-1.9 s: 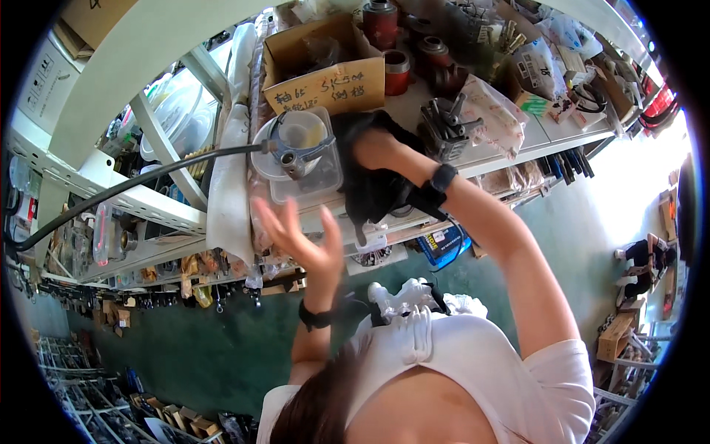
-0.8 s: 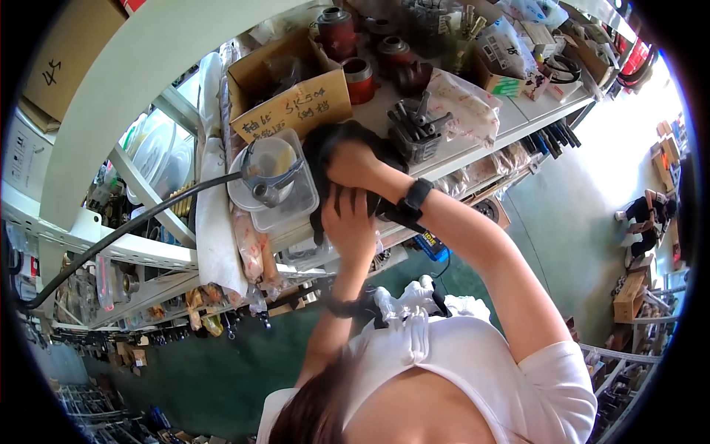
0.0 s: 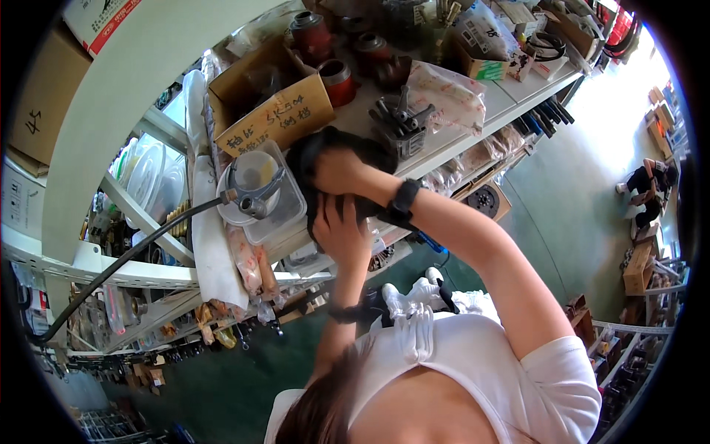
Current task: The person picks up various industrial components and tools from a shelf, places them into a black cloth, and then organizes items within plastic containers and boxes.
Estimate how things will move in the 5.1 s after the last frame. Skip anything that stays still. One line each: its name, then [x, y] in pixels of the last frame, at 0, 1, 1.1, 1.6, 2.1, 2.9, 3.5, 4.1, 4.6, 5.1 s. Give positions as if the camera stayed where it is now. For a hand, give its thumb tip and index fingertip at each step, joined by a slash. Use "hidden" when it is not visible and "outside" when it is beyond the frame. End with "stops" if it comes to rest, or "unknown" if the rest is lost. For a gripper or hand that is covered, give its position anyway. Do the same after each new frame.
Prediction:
black cloth: [338, 166] [349, 191] [359, 197] [348, 181] [398, 190] [425, 177] [391, 177] [371, 157] [357, 144] [360, 144]
small clear tub of metal parts: [401, 128] [401, 128] [401, 128] [401, 128] [401, 128] [351, 166] [318, 177] stops
left hand: [358, 219]/[348, 194] [373, 246]/[375, 220] [383, 253]/[384, 228] [377, 236]/[365, 212] [388, 166]/[372, 129] [374, 177]/[327, 145] [347, 207]/[325, 191] [423, 210]/[411, 183] [399, 186]/[393, 160] [411, 180]/[404, 157]
right hand: [308, 181]/[320, 177] [355, 213]/[358, 209] [354, 218]/[346, 209] [330, 189]/[337, 188] [379, 203]/[379, 194] [408, 189]/[401, 177] [375, 197]/[361, 184] [367, 160]/[371, 158] [357, 153]/[362, 150] [361, 146]/[364, 144]

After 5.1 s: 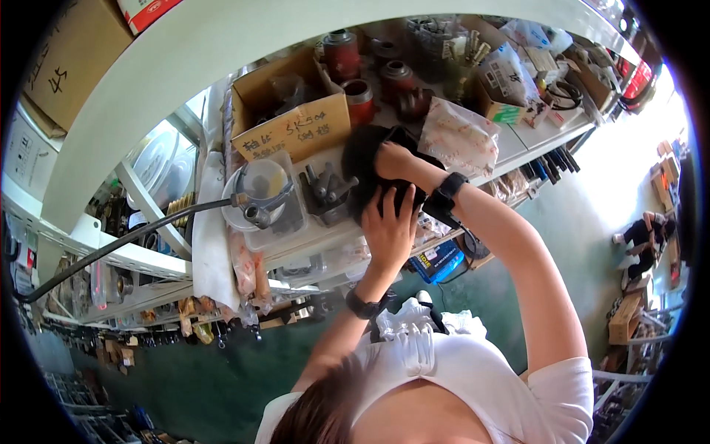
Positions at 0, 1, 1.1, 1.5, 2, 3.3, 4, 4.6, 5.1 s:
black cloth: [372, 166] [381, 194] [387, 200] [411, 199] [383, 182] [380, 191] [373, 206] [476, 193] [485, 183]
left hand: [415, 210]/[412, 187] [394, 252]/[407, 240] [405, 256]/[419, 245] [425, 257]/[430, 257] [393, 231]/[395, 225] [382, 257]/[390, 257] [387, 277]/[394, 279] [459, 258]/[471, 254] [448, 180]/[453, 150]
right hand: [372, 169]/[375, 167] [372, 201]/[369, 190] [383, 206]/[379, 193] [400, 212]/[393, 194] [361, 181]/[361, 178] [362, 192]/[364, 187] [353, 214]/[360, 203] [459, 194]/[464, 174] [463, 187]/[470, 170]

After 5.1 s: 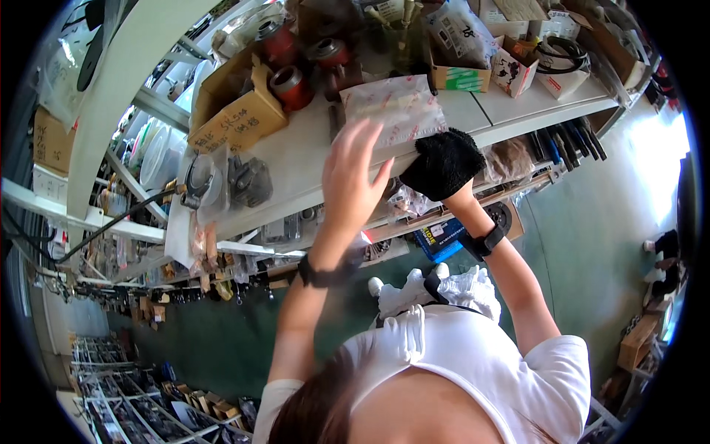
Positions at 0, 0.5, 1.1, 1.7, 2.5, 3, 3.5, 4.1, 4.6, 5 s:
black cloth: [444, 163] [438, 162] [439, 161] [436, 161] [378, 173] [359, 160] [361, 155] [375, 146] [360, 148] [367, 164]
white plastic parts bag with red print: [394, 109] [369, 89] [266, 138] [267, 147] stops
small clear parts bag with orange label: hidden hidden [350, 122] [363, 117] [316, 127] [299, 130] [302, 150] stops
left hand: [384, 160]/[380, 128] [329, 92]/[328, 85] [246, 143]/[240, 130] [374, 137]/[370, 112] [327, 144]/[301, 133] [315, 150]/[295, 129] [353, 160]/[322, 127] [397, 179]/[357, 144] [388, 187]/[349, 162] [339, 193]/[320, 172]
right hand: [415, 167]/[423, 148] [414, 167]/[417, 148] [411, 171]/[417, 150] [411, 168]/[414, 151] [361, 183]/[361, 169] [341, 152]/[345, 150] [328, 140]/[337, 142] [361, 138]/[363, 136] [340, 151]/[343, 149] [349, 173]/[348, 162]

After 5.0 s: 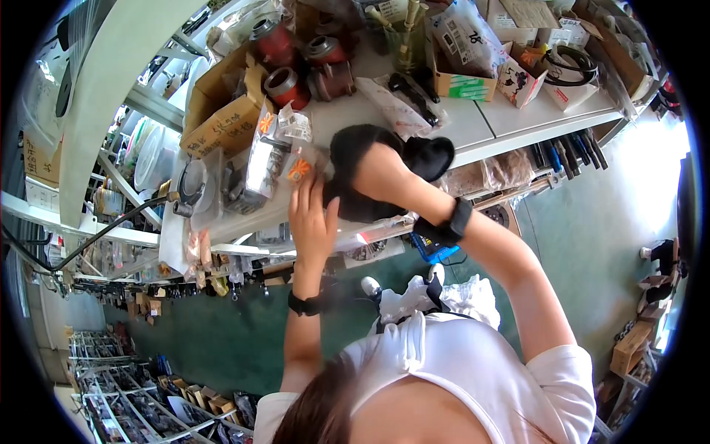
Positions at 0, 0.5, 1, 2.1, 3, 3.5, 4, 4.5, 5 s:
black cloth: [366, 169] [460, 164] [429, 176] [477, 166] [373, 194] [399, 193] [319, 208] [270, 219] [288, 223]
left hand: [337, 200]/[318, 177] [349, 187]/[326, 154] [349, 192]/[327, 159] [458, 245]/[462, 221] [365, 240]/[360, 232] [385, 249]/[382, 243] [335, 260]/[337, 258] [293, 270]/[293, 266] [314, 274]/[315, 273]
right hand: [348, 177]/[347, 166] [435, 170]/[445, 147] [404, 183]/[408, 164] [458, 170]/[463, 150] [354, 221]/[346, 189] [377, 197]/[374, 175] [304, 224]/[295, 209] [273, 236]/[269, 231] [275, 237]/[263, 222]

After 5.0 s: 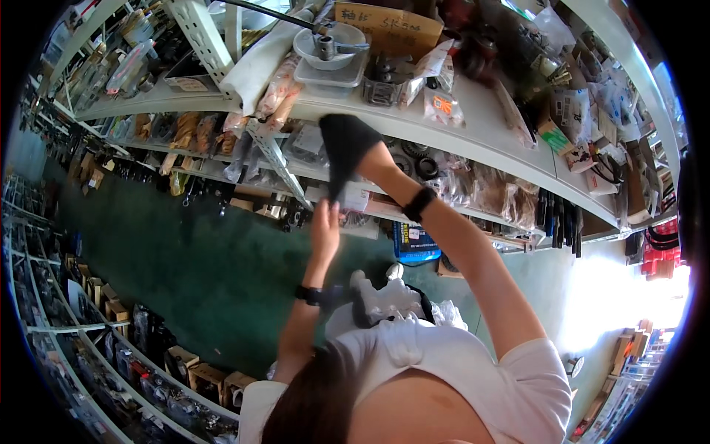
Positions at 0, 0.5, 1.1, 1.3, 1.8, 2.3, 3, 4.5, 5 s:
black cloth: [347, 144] [329, 147] [407, 158] [449, 186] [530, 218] [553, 184] [536, 182] [577, 202] [584, 196]
left hand: [336, 206]/[333, 207] [333, 207]/[331, 208] [374, 209]/[373, 206] [399, 215]/[398, 208] [492, 245]/[494, 229] [537, 203]/[546, 178] [530, 190]/[536, 169] [563, 206]/[575, 193] [584, 189]/[591, 168]
right hand: [330, 148]/[329, 127] [321, 151]/[317, 135] [400, 159]/[404, 140] [432, 194]/[453, 184] [519, 217]/[530, 206] [537, 201]/[547, 181] [526, 181]/[533, 166] [574, 205]/[578, 194] [580, 197]/[576, 194]

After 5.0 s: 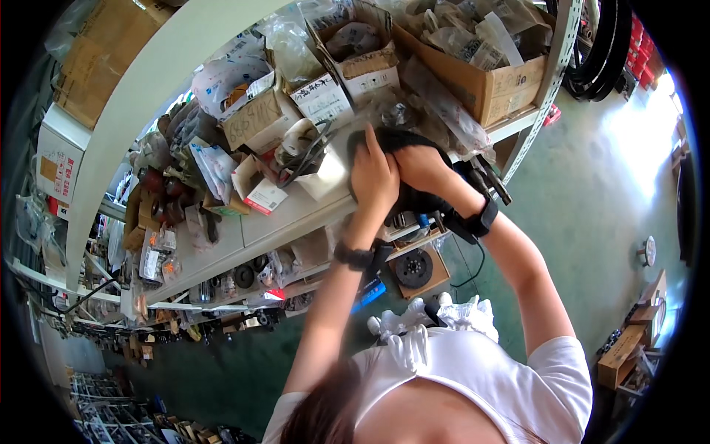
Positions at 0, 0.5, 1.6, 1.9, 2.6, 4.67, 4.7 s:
black cloth: [399, 161] [394, 154] [385, 159] [394, 162] [405, 163] [379, 162] [378, 166]
left hand: [387, 156]/[369, 126] [378, 129]/[356, 105] [373, 158]/[361, 132] [384, 161]/[371, 132] [397, 158]/[398, 133] [363, 150]/[343, 127] [361, 155]/[341, 133]
right hand: [395, 167]/[392, 167] [384, 147]/[385, 145] [383, 169]/[374, 152] [392, 170]/[387, 158] [401, 168]/[398, 152] [370, 159]/[375, 152] [370, 166]/[375, 158]

